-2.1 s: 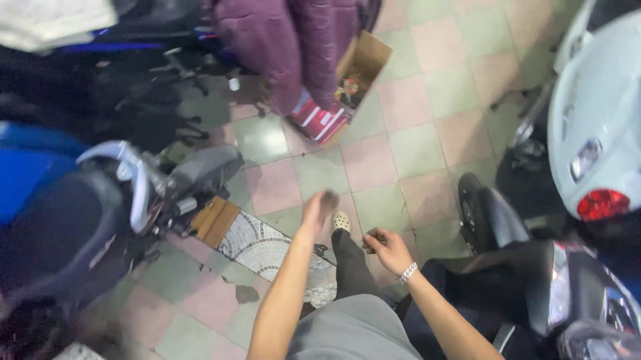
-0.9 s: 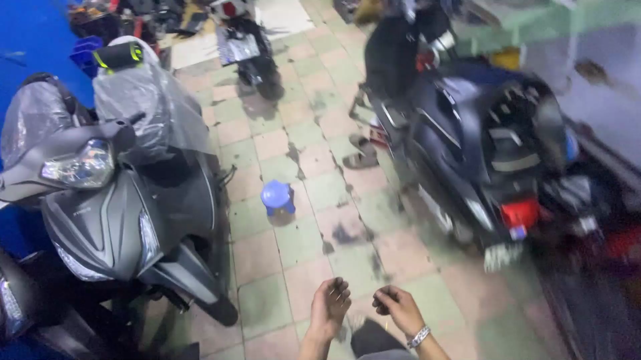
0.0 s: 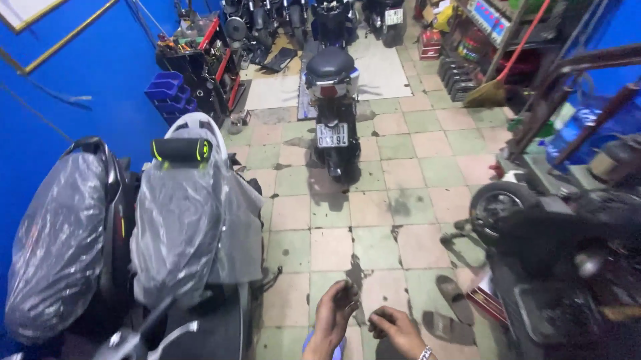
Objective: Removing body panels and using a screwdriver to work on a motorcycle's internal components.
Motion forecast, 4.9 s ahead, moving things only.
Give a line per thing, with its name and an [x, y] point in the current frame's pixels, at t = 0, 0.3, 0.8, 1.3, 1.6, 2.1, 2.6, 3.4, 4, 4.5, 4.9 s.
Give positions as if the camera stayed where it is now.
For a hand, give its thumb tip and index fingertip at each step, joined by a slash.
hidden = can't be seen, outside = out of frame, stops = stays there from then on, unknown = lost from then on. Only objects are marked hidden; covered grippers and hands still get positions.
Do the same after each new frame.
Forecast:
blue-handled screwdriver: hidden hidden [306, 110] [306, 110] [306, 110] [306, 110] [306, 110] [309, 91] [311, 54] [320, 46] [322, 49]
left hand: [344, 284]/[347, 285] [335, 197]/[337, 198] [285, 122]/[288, 123] [251, 53]/[253, 53] [265, 40]/[267, 40] [283, 35]/[283, 36] [296, 97]/[295, 98] [310, 89]/[311, 90] [310, 49]/[312, 51] [319, 39]/[321, 40] [320, 40]/[321, 42]
right hand: [372, 315]/[372, 322] [366, 210]/[364, 214] [300, 110]/[301, 113] [275, 59]/[274, 61] [280, 39]/[280, 41] [293, 32]/[293, 34] [303, 74]/[303, 79] [308, 73]/[313, 75] [310, 58]/[313, 57] [318, 48]/[321, 49] [322, 52]/[322, 54]

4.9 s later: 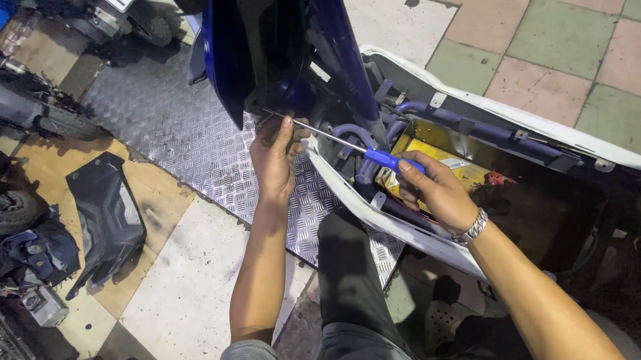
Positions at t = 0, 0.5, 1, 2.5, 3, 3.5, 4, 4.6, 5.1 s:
blue-handled screwdriver: [345, 143] [341, 149] [342, 147] [339, 142] [338, 146] [336, 147] [333, 150] [331, 155] [325, 167]
left hand: [288, 120]/[288, 115] [289, 121]/[286, 118] [289, 119]/[287, 117] [305, 121]/[316, 124] [300, 121]/[313, 117] [300, 119]/[304, 118] [304, 120]/[308, 121] [252, 111]/[260, 116] [256, 105]/[260, 118]
right hand: [403, 162]/[391, 162] [399, 168]/[388, 170] [412, 155]/[402, 190] [404, 184]/[382, 159] [395, 186]/[373, 165] [365, 179]/[366, 158] [344, 155]/[342, 148] [338, 165]/[338, 147] [329, 172]/[328, 158]

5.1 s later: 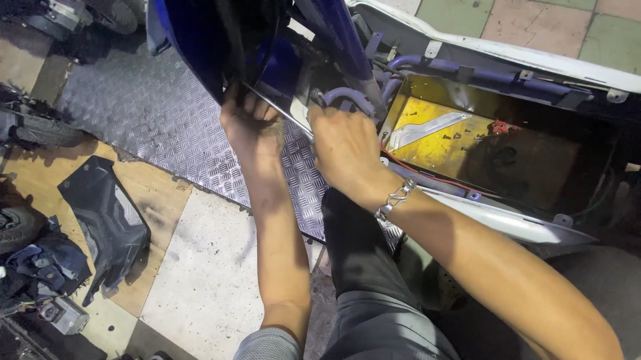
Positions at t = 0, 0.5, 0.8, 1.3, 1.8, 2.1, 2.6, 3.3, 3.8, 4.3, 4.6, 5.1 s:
blue-handled screwdriver: [319, 139] [329, 157] [388, 216] [462, 254] [428, 170] [454, 70] [439, 43] [498, 53] hidden outside [432, 2] [407, 2]
left hand: [235, 82]/[242, 95] [249, 100]/[257, 112] [377, 133]/[382, 129] [453, 173]/[450, 174] [334, 101]/[343, 98] outside outside outside outside outside outside unknown
right hand: [323, 144]/[321, 129] [338, 167]/[341, 158] [382, 223]/[394, 228] [457, 244]/[453, 256] [515, 233]/[491, 199] [602, 146]/[552, 111] [596, 118]/[540, 92] unknown

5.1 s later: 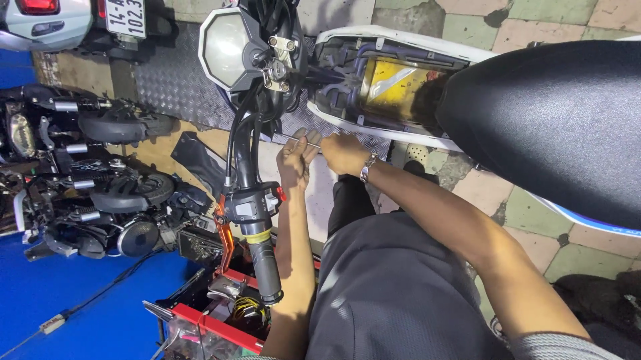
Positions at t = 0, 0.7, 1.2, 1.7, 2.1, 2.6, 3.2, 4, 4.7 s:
blue-handled screwdriver: [324, 149] [325, 147] [328, 155] [346, 157] [406, 184] [363, 165] [335, 157] [341, 158] [340, 144]
left hand: [306, 135]/[305, 128] [304, 134]/[302, 127] [303, 135]/[297, 126] [282, 130]/[283, 127] [359, 121]/[356, 122] [332, 133]/[338, 139] [294, 140]/[294, 139] [318, 136]/[320, 142] [314, 125]/[316, 129]
right hand: [334, 162]/[334, 158] [323, 156]/[333, 145] [328, 157]/[334, 153] [343, 159]/[349, 155] [397, 175]/[397, 176] [369, 179]/[368, 174] [368, 171]/[362, 174] [371, 174]/[365, 175] [370, 163]/[362, 163]

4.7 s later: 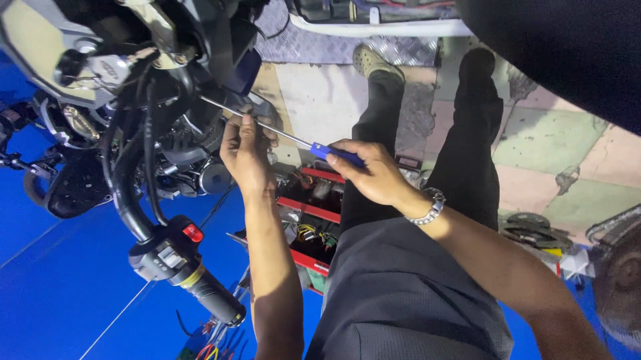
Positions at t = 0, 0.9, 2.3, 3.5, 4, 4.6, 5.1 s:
blue-handled screwdriver: [285, 135] [271, 126] [271, 103] [282, 96] [287, 100] [281, 93] [282, 91]
left hand: [245, 116]/[254, 118] [221, 104]/[232, 106] [222, 90]/[235, 95] [209, 87]/[221, 80] [214, 92]/[223, 81] [229, 86]/[241, 88] [241, 87]/[246, 94]
right hand: [327, 157]/[323, 153] [302, 142]/[301, 145] [304, 124]/[307, 109] [318, 102]/[313, 90] [313, 95]/[323, 101] [290, 105]/[293, 98] [283, 97]/[286, 90]

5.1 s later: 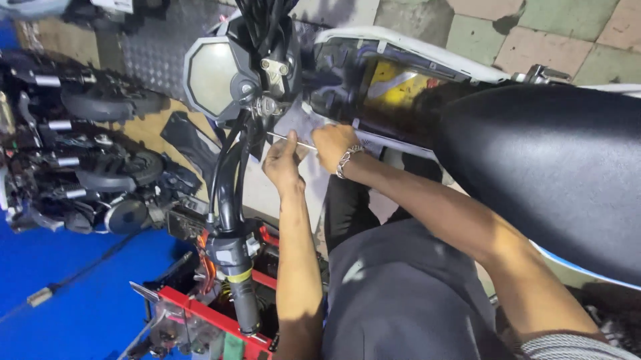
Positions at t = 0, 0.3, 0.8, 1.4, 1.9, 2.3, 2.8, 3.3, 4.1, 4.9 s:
blue-handled screwdriver: [320, 150] [320, 157] [317, 155] [321, 149] [325, 149] [394, 171] [416, 167] [416, 164] [335, 174] [315, 173]
left hand: [293, 138]/[289, 144] [288, 142]/[290, 142] [288, 136]/[289, 138] [270, 132]/[272, 126] [260, 128]/[265, 125] [334, 127]/[341, 132] [358, 206]/[355, 201] outside/[518, 345] [319, 161]/[323, 167] [291, 155]/[297, 150]
right hand: [321, 154]/[322, 150] [316, 158]/[317, 152] [310, 155]/[317, 149] [314, 155]/[322, 147] [326, 150]/[330, 144] [387, 172]/[393, 183] [407, 159]/[407, 173] [398, 167]/[401, 162] [375, 194]/[366, 191] [346, 192]/[332, 185]

